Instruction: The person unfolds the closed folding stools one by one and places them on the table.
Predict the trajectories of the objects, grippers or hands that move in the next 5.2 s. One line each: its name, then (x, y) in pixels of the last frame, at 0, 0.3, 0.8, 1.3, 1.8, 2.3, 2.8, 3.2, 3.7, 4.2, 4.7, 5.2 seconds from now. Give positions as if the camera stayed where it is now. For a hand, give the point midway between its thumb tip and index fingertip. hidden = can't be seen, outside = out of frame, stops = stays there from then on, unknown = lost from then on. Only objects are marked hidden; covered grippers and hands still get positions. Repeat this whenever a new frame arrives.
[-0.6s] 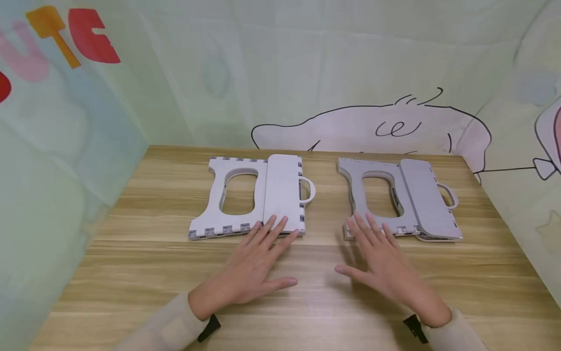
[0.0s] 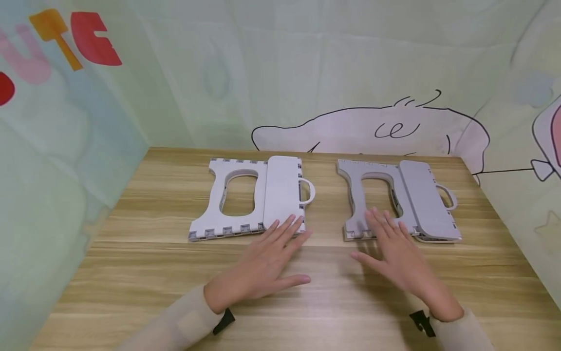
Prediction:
left hand: (300, 251) (310, 253) (328, 252) (340, 251) (349, 245) (352, 239) (358, 238) (361, 237) stops
right hand: (348, 229) (362, 219) (384, 211) (409, 203) (426, 197) (438, 193) (440, 191) (435, 196) (438, 196) (437, 197) (438, 199) (442, 195)

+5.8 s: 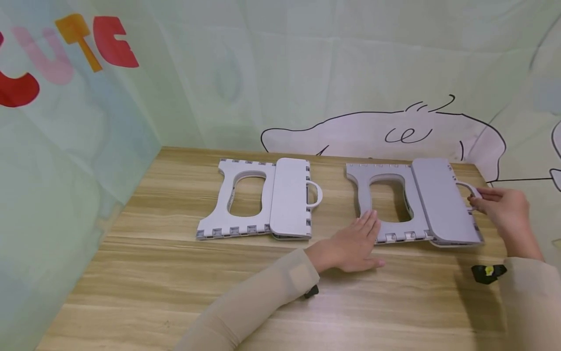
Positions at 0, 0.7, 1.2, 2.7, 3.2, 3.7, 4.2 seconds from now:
gray plastic folding stool: (411, 200) (413, 195) (413, 190) (400, 175) (393, 173) (385, 170) (375, 168)
left hand: (371, 239) (369, 238) (365, 236) (354, 227) (349, 225) (345, 223) (338, 219)
right hand: (460, 195) (466, 182) (467, 170) (439, 133) (424, 125) (404, 122) (384, 119)

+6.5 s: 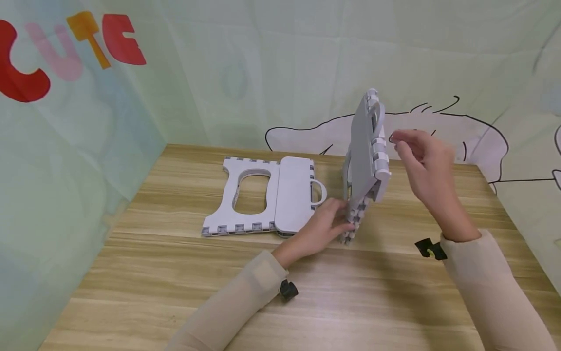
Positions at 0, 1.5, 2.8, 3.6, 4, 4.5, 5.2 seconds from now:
gray plastic folding stool: (366, 166) (366, 166) (371, 168) (375, 170) (377, 171) (380, 172) (382, 172)
right hand: (382, 137) (343, 206) (359, 207) (370, 210) (373, 211) (378, 211) (383, 214)

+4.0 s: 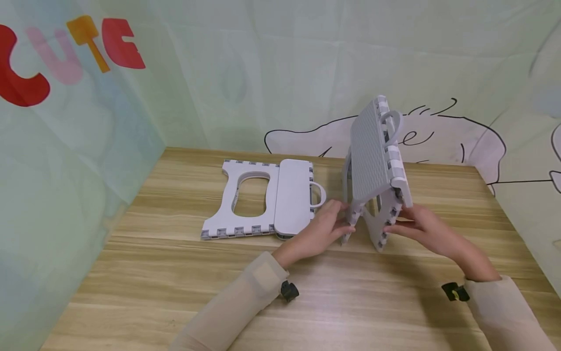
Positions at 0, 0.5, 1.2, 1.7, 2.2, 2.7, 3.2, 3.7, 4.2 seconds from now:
gray plastic folding stool: (376, 173) (379, 174) (381, 174) (383, 175) (385, 176) (386, 177) (388, 177) stops
right hand: (373, 213) (377, 213) (382, 215) (385, 216) (388, 215) (391, 216) (394, 217) (396, 218) (399, 219)

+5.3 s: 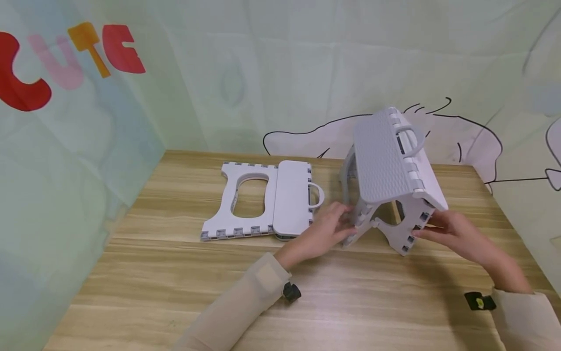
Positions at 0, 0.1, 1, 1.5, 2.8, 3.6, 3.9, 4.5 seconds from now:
left hand: (343, 220) (344, 221) (331, 173) (342, 163) (387, 151) (386, 153) stops
right hand: (400, 222) (401, 222) (429, 202) (436, 169) (401, 148) stops

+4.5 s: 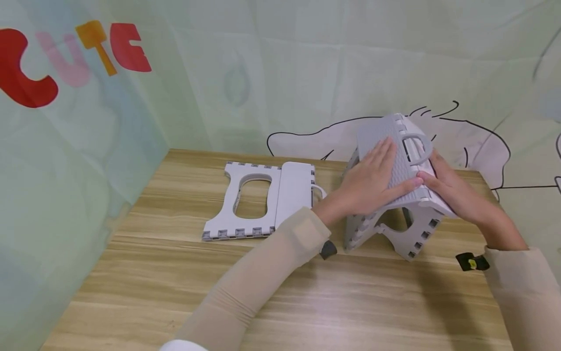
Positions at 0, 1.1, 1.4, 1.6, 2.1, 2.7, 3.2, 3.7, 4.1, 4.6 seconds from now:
left hand: (394, 159) (396, 162) (397, 164) (397, 165) (398, 168) (399, 168) (399, 169) (406, 173) (397, 177) (380, 186)
right hand: (408, 156) (413, 158) (414, 159) (414, 161) (415, 163) (413, 164) (417, 163) (424, 166) (416, 176) (395, 191)

